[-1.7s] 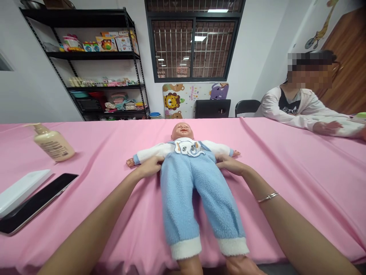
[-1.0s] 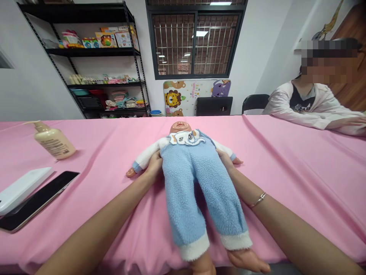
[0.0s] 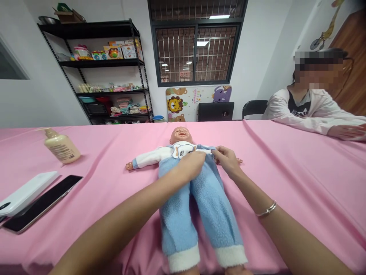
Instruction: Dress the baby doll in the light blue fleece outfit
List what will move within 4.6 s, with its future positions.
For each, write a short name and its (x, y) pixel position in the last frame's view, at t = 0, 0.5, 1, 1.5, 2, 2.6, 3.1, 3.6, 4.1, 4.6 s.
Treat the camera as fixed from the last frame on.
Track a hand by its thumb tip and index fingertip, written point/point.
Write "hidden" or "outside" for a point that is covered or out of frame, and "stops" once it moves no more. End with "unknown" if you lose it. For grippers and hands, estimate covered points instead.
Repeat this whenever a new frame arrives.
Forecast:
baby doll: (186, 164) (185, 161) (183, 161) (183, 160) (182, 160) (179, 160) (180, 161) (188, 164) (184, 163) (184, 161)
light blue fleece overalls: (193, 187) (192, 188) (192, 186) (193, 186) (193, 187) (191, 187) (192, 188) (193, 189) (189, 188) (188, 180)
left hand: (201, 160)/(207, 157) (197, 151)/(200, 146) (207, 152)/(207, 146) (206, 152)/(208, 146) (206, 160)/(215, 145) (205, 154)/(211, 144) (214, 152)/(217, 137) (173, 150)/(173, 155) (166, 158)/(166, 164) (161, 158)/(157, 163)
right hand: (211, 151)/(213, 154) (229, 162)/(229, 156) (217, 146)/(238, 127) (205, 153)/(199, 146) (216, 145)/(214, 149) unknown

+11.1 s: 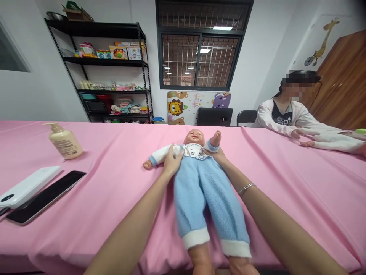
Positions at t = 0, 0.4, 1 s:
baby doll: (196, 164) (182, 160) (185, 160)
light blue fleece overalls: (203, 188) (186, 181) (189, 180)
left hand: (182, 153)/(174, 144) (167, 150)/(159, 144) (167, 156)/(165, 148)
right hand: (202, 150)/(206, 146) (209, 148)/(207, 149) (205, 158)/(209, 160)

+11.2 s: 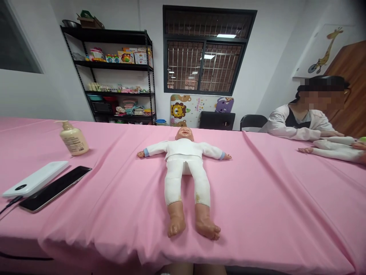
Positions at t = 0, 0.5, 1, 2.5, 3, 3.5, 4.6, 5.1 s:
light blue fleece overalls: hidden hidden (189, 229) (181, 191) (181, 190) (182, 195) (185, 185) (186, 190)

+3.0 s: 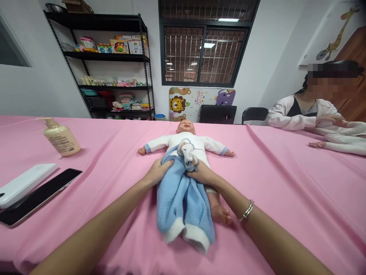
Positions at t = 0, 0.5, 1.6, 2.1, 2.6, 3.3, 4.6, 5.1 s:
light blue fleece overalls: (183, 192) (184, 198) (189, 195) (189, 196) (191, 207) (182, 187) (188, 185) (198, 188)
left hand: (173, 159)/(175, 161) (171, 157)/(171, 159) (192, 184)/(173, 149) (189, 195)/(192, 194) (201, 207)/(207, 208) (187, 155)/(181, 157) (179, 161)/(186, 159) (196, 184)/(199, 159)
right hand: (188, 170)/(182, 160) (183, 176)/(176, 171) unknown

